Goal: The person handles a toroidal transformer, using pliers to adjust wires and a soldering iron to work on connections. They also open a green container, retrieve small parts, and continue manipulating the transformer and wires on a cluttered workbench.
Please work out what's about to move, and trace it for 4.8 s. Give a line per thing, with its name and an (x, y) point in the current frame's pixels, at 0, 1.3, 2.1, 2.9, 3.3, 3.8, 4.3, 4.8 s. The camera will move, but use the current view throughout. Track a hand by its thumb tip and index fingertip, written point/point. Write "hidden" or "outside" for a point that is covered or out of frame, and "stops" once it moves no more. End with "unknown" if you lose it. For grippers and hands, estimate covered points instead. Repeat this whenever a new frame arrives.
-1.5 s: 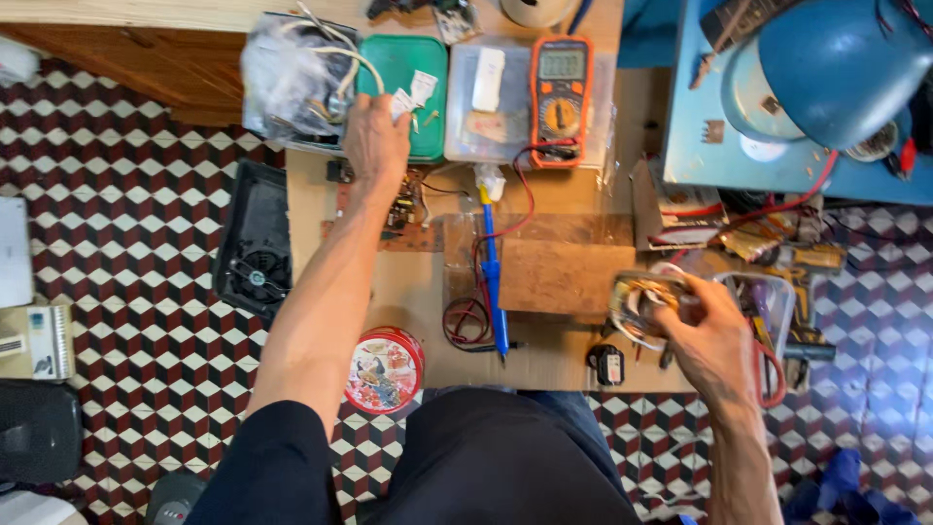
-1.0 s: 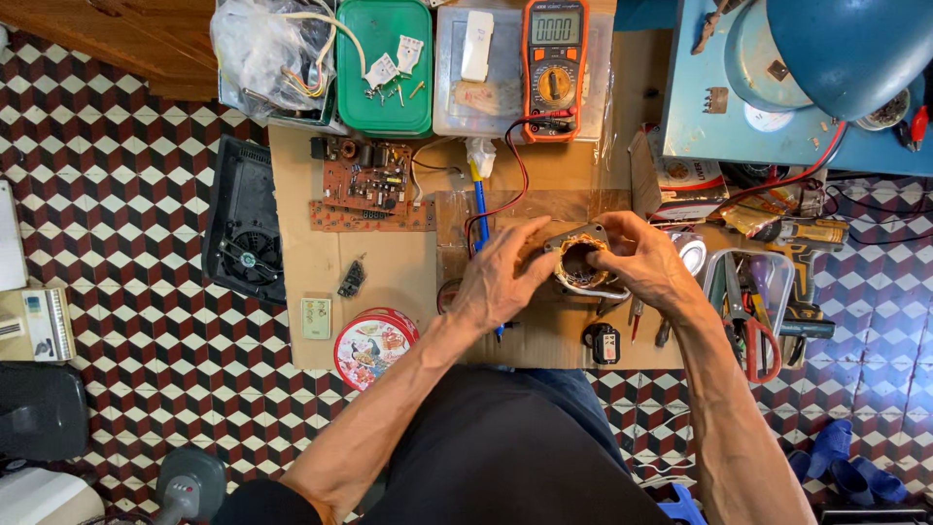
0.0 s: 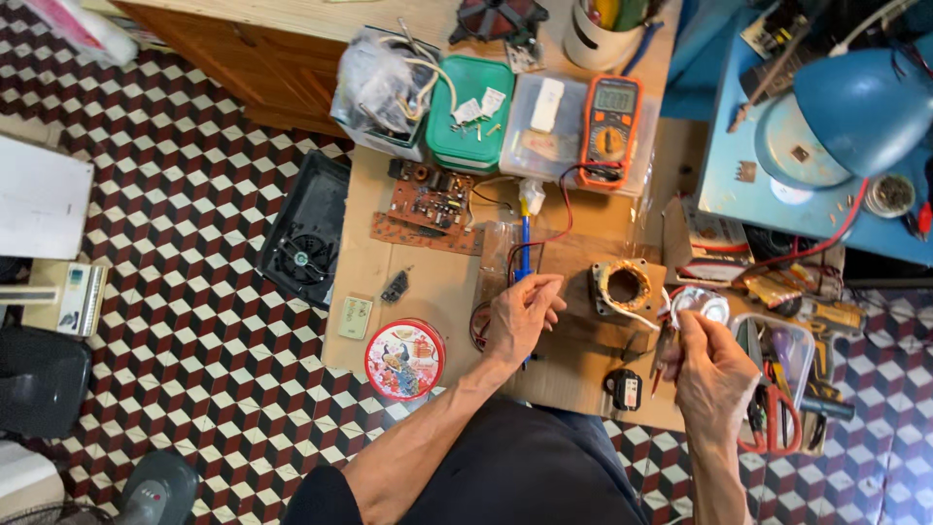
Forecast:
clear plastic bag of electrical parts: (379, 85) (379, 85) (379, 85) (406, 81) (412, 80) (414, 84) (397, 68) (391, 66)
white cable: (434, 71) (434, 71) (434, 71) (424, 25) (419, 26) (409, 28) (374, 18) outside
left hand: (555, 286)/(559, 283) (497, 259)/(552, 266) (367, 102)/(359, 98) (379, 72)/(372, 58) (388, 53)/(376, 51) (385, 60)/(374, 55) (370, 55)/(365, 52) (358, 45)/(357, 52)
right hand: (687, 323)/(677, 320) (504, 191)/(463, 209) (433, 113)/(441, 115) (460, 42)/(471, 51) (454, 66)/(464, 46) (465, 55)/(465, 48) (429, 88)/(440, 72) (416, 69)/(420, 48)

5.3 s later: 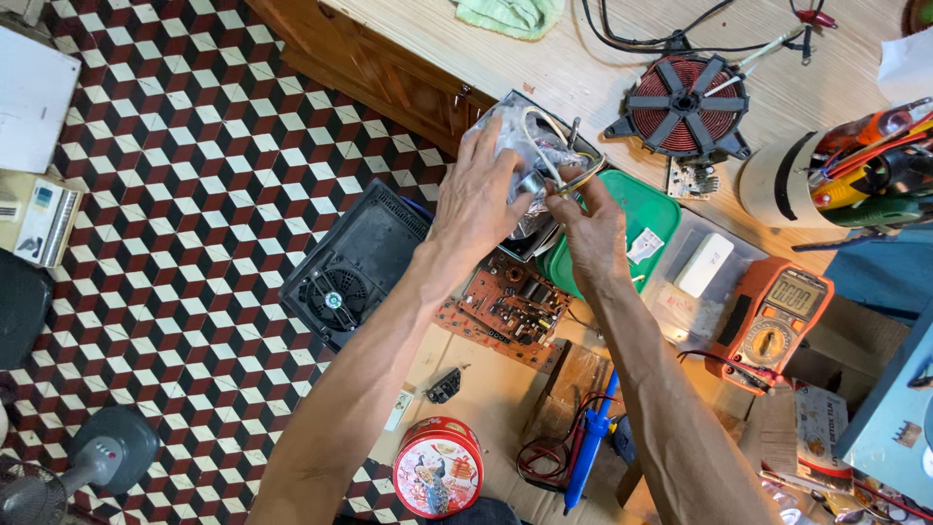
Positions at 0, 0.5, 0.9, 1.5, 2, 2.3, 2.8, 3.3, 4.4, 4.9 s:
clear plastic bag of electrical parts: (525, 153) (509, 175) (509, 175) (523, 178) (527, 168) (557, 143) (592, 131) (610, 110) (612, 131) (630, 142)
white cable: (548, 160) (554, 216) (577, 203) (577, 203) (577, 203) (572, 187) (566, 165) (594, 126) (591, 195) (614, 224)
small metal cylinder: (531, 187) (495, 209) (487, 369) (514, 389) stops
left hand: (528, 203)/(515, 169) (486, 229)/(473, 197) (481, 370)/(475, 360) (487, 255)/(459, 195) (508, 179)/(505, 175) (574, 157)/(572, 155) (441, 216)/(437, 205) (496, 236)/(487, 195) (516, 246)/(502, 224) (517, 244)/(508, 223)
right hand: (552, 199)/(558, 172) (566, 214)/(587, 183) (596, 237)/(612, 214) (547, 253)/(559, 180) (535, 213)/(581, 149) (543, 171)/(553, 154) (625, 142)/(622, 136) (650, 120)/(647, 110) (655, 134)/(651, 129) (682, 147)/(674, 129)

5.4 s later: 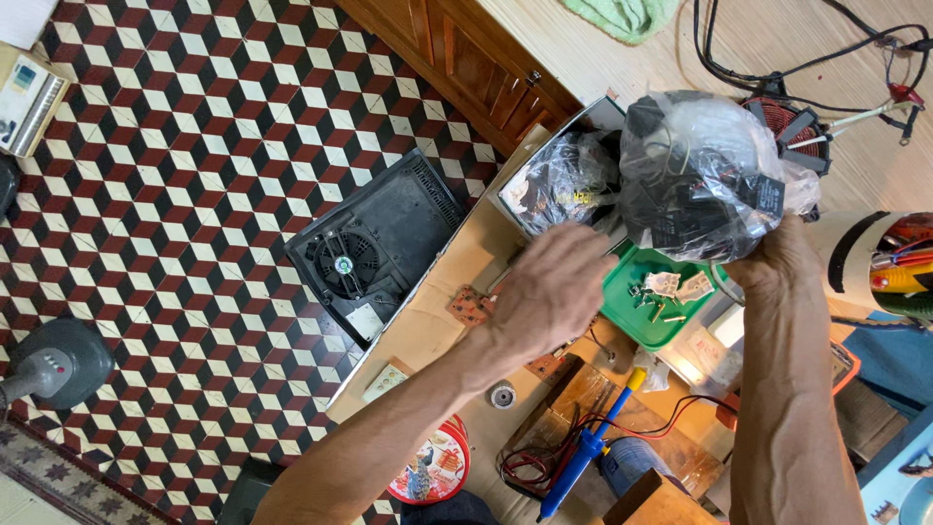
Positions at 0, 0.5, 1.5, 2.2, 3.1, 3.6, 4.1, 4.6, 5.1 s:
clear plastic bag of electrical parts: (703, 175) (702, 171) (699, 171) (694, 173) (686, 170) (684, 171) (674, 174) (670, 174) (570, 165)
white cable: (720, 283) (721, 278) (715, 278) (711, 280) (702, 278) (700, 276) (690, 278) (661, 276) (612, 162)
plastic bag of dark parts with yellow lettering: (569, 184) (569, 184) (563, 177) (567, 175) (555, 174) (558, 176) (548, 168) (575, 186) hidden
left hand: (604, 283)/(611, 255) (630, 285)/(601, 224) (578, 256)/(569, 238) (572, 262)/(567, 247) (576, 224)/(577, 209) (575, 265)/(566, 255) (575, 206)/(578, 182) (552, 182)/(542, 174) (578, 192)/(571, 138)
right hand: (754, 173)/(739, 169) (757, 167)/(737, 163) (747, 172)/(735, 163) (742, 175)/(727, 164) (732, 180)/(719, 166) (733, 182)/(724, 168) (728, 174)/(714, 163) (722, 177)/(706, 202) (492, 219)/(504, 184)

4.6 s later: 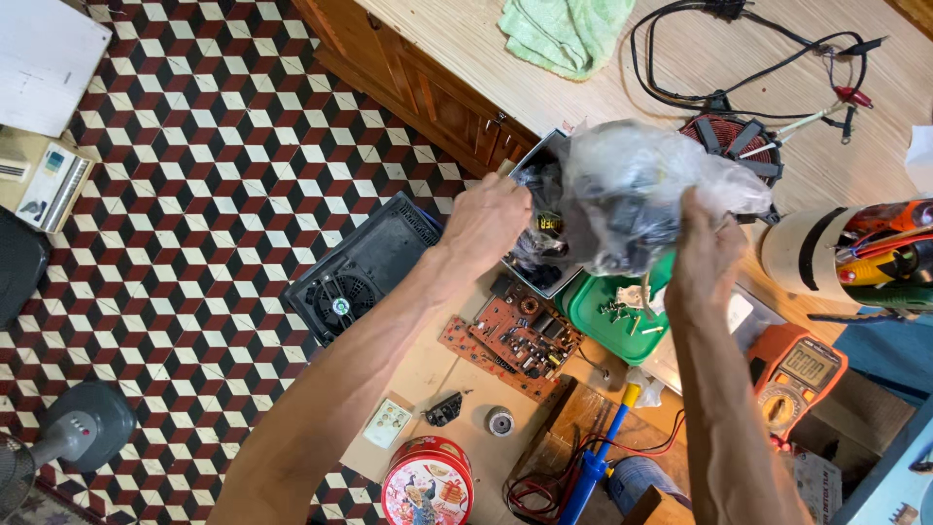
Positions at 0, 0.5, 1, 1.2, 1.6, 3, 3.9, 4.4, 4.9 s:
clear plastic bag of electrical parts: (641, 194) (540, 197) (544, 196) (543, 195) (535, 193) (517, 187) stops
white cable: (647, 292) (580, 189) (575, 208) (576, 203) (557, 205) (580, 210) stops
green container lid: (624, 309) (624, 309) (624, 309) (624, 309) (624, 309) (624, 309) (624, 309) (620, 272) (623, 271)
left hand: (530, 212)/(521, 206) (550, 220)/(539, 172) (523, 181)/(524, 169) (518, 167)/(521, 158) (514, 159)/(520, 153) (571, 350)/(564, 319) (622, 328)/(588, 243) (585, 328)/(560, 246) (596, 333)/(551, 254)
right hand: (689, 192)/(679, 216) (476, 252)/(483, 219) (515, 301)/(549, 266) (484, 300)/(519, 259) (478, 268)/(474, 260) (593, 509)/(597, 475) (599, 438)/(584, 416) (619, 312)/(607, 313) (619, 308)/(618, 320)

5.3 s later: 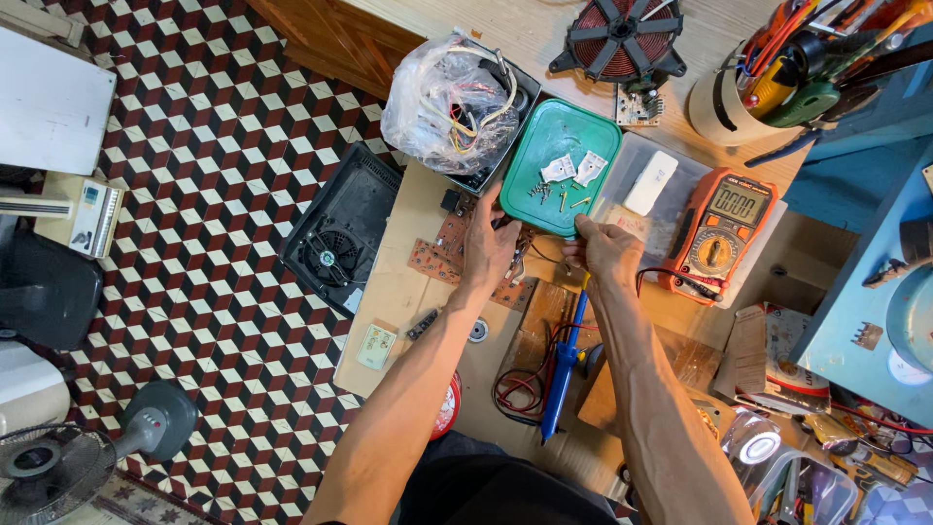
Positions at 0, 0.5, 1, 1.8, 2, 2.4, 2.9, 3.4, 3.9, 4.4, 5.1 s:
left hand: (520, 222)/(502, 183) (500, 194)/(505, 209) (512, 217)/(495, 206) (553, 244)/(495, 185) (550, 245)/(494, 187) (547, 241)/(492, 187) (528, 227)/(491, 183) (494, 205)/(500, 190) (565, 204)/(511, 155) (602, 205)/(525, 133) (604, 203)/(528, 138)
right hand: (580, 216)/(577, 230) (576, 215)/(573, 232) (576, 216)/(571, 233) (583, 218)/(585, 232) (583, 216)/(585, 231) (584, 217)/(586, 230) (581, 217)/(585, 226) (578, 218)/(581, 225) (576, 221)/(582, 234) (585, 233)/(573, 221) (618, 146)/(613, 146)

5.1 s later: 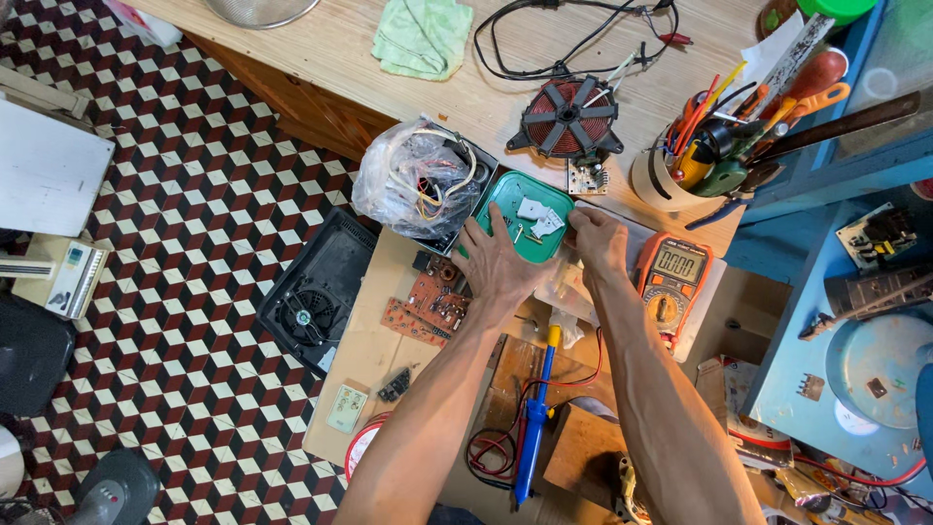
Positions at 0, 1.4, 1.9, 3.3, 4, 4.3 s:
green container lid: (520, 222) (520, 218) (528, 215) (525, 221) (525, 228) (519, 242)
left hand: (558, 261)/(488, 202) (558, 257)/(490, 193) (562, 263)/(498, 195) (548, 280)/(481, 208) (541, 289)/(486, 207) (506, 270)/(446, 238)
right hand: (572, 210)/(568, 210) (518, 162)/(533, 159) (547, 169)/(545, 166) (543, 173)/(542, 170) (542, 179)/(543, 175) (550, 188)/(549, 183)

